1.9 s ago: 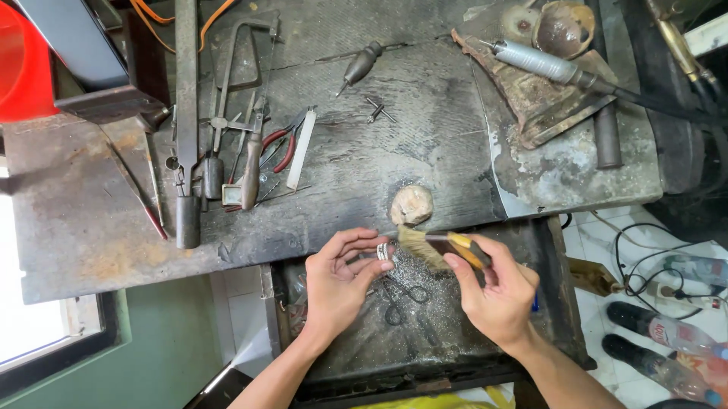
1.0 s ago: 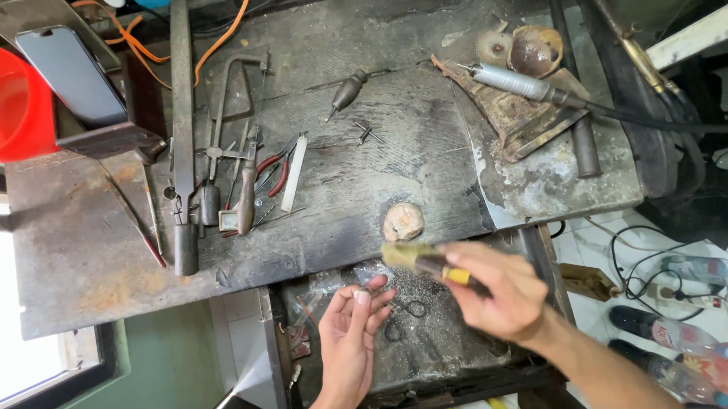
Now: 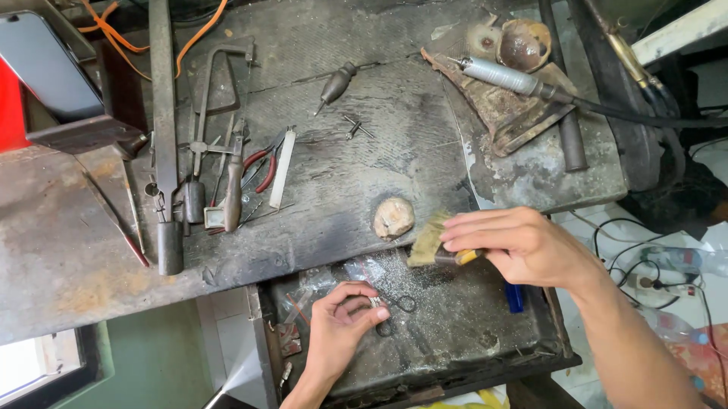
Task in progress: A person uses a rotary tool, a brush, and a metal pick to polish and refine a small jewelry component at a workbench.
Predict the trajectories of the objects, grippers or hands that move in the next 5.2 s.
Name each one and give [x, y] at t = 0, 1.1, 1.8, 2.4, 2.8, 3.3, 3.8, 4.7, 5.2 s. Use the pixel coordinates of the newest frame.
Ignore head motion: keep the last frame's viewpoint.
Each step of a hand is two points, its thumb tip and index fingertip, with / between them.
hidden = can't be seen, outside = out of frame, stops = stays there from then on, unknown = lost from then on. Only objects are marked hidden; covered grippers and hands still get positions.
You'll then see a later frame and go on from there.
small silver ring: [377, 302] [371, 266] [370, 260] hidden hidden hidden [380, 280] [399, 203] [400, 208]
yellow-handled flat brush: [444, 244] [425, 249] [430, 157] stops
needle file with red handle: [223, 161] [223, 161] [223, 161] [223, 161] [223, 161] [223, 161] [182, 225] [445, 236] [442, 232]
left hand: [387, 313]/[376, 297] [390, 280]/[373, 256] [383, 274]/[368, 242] [386, 283]/[380, 265] [389, 286]/[383, 266] [390, 288]/[385, 279] [385, 289]/[386, 275] [403, 213]/[399, 192] [401, 218]/[399, 177]
right hand: [481, 247]/[446, 247] [452, 261]/[448, 242] [440, 159]/[446, 123] [264, 228]/[258, 219] [267, 228]/[269, 231] [218, 186]/[227, 196] [192, 207]/[212, 211] [472, 269]/[474, 262] [454, 260]/[451, 244]

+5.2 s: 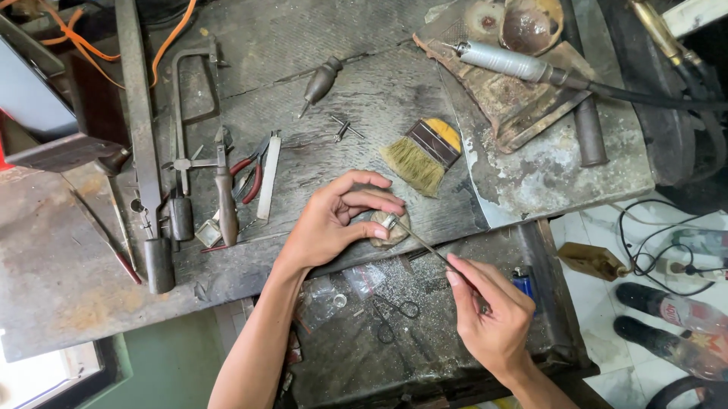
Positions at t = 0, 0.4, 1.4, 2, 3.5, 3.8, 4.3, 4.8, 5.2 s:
needle file with red handle: [435, 252] [415, 246] [403, 216] [416, 253] [425, 238] [429, 255] [431, 259] [431, 262] [435, 257]
right hand: [453, 276]/[449, 258] [440, 277]/[431, 259] [413, 262]/[412, 239] [430, 294]/[430, 271] [437, 263]/[436, 251] [438, 281]/[438, 263] [450, 289]/[441, 275] [444, 288]/[433, 273] [444, 280]/[433, 264]

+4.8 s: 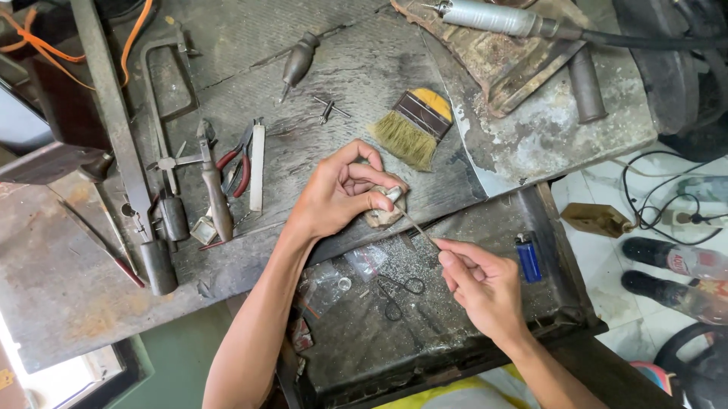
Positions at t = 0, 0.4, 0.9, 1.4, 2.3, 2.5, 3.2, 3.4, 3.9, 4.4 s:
small silver ring: [394, 194] [392, 200] [398, 195] [392, 199] [393, 200] [393, 199] [391, 198] [387, 187] [343, 183] [350, 197]
needle file with red handle: [427, 236] [429, 230] [438, 233] [423, 239] [426, 237] [384, 188] [438, 237] [455, 191] [375, 62] [376, 40]
left hand: [394, 207]/[382, 171] [396, 216]/[379, 175] [403, 210]/[396, 201] [393, 204]/[380, 161] [395, 213]/[372, 155] [394, 212]/[372, 156] [393, 208]/[369, 164] [392, 198]/[369, 181] [351, 194]/[345, 191] [355, 207]/[352, 206]
right hand: [444, 262]/[431, 247] [444, 253]/[431, 239] [469, 265]/[458, 244] [451, 268]/[438, 246] [452, 259]/[433, 245] [425, 218]/[403, 205] [474, 268]/[459, 251] [492, 223]/[481, 208] [400, 73]/[394, 62] [465, 34]/[487, 3]

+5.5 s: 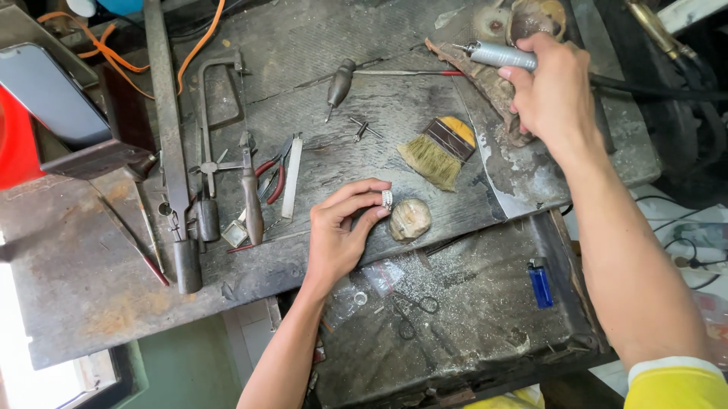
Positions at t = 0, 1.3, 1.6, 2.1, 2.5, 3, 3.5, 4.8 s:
small silver ring: [387, 200] [410, 197] stops
silver rotary tool handpiece: [508, 57] [492, 182] [491, 197] [484, 202] [480, 206] [474, 205] [472, 201] [479, 208]
left hand: [387, 206]/[389, 203] [404, 204]/[406, 194] [404, 202]/[411, 188] [404, 202]/[409, 194] [405, 204]/[408, 197] stops
right hand: [504, 72]/[521, 45] [471, 189]/[499, 166] [469, 195]/[505, 188] [458, 203]/[500, 191] [454, 211]/[495, 199] [433, 206]/[450, 190] [433, 203]/[444, 190] [445, 207]/[456, 194]

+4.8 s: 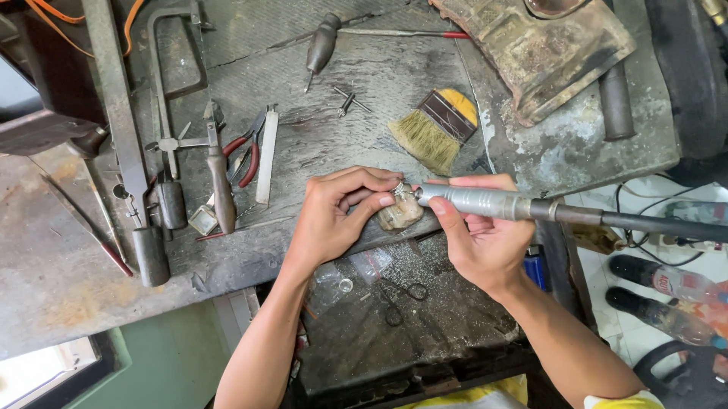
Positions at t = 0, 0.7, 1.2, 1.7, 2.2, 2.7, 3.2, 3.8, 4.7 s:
right hand: [438, 201]/[452, 187] [419, 199]/[437, 184] [422, 201]/[437, 185] [431, 200]/[444, 183] [425, 202]/[440, 186] [422, 201]/[435, 184] stops

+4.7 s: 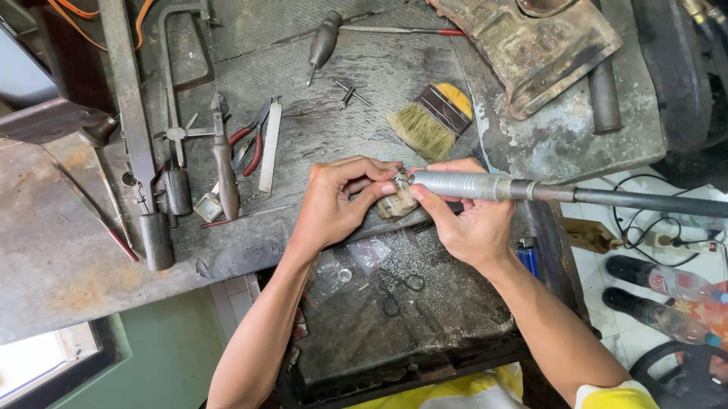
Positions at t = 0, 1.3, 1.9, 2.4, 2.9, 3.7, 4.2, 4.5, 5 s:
silver rotary tool handpiece: [464, 185] [503, 164] [480, 142] [471, 143] [460, 142] [477, 149] [466, 149] stops
left hand: [395, 185]/[391, 185] [392, 182]/[396, 166] [389, 184]/[389, 179] [388, 182]/[382, 184] stops
right hand: [414, 187]/[428, 172] [481, 150]/[499, 137] [462, 109]/[457, 137] [430, 126]/[441, 151] [418, 134]/[431, 156] [434, 136]/[442, 157] [420, 140]/[432, 159] stops

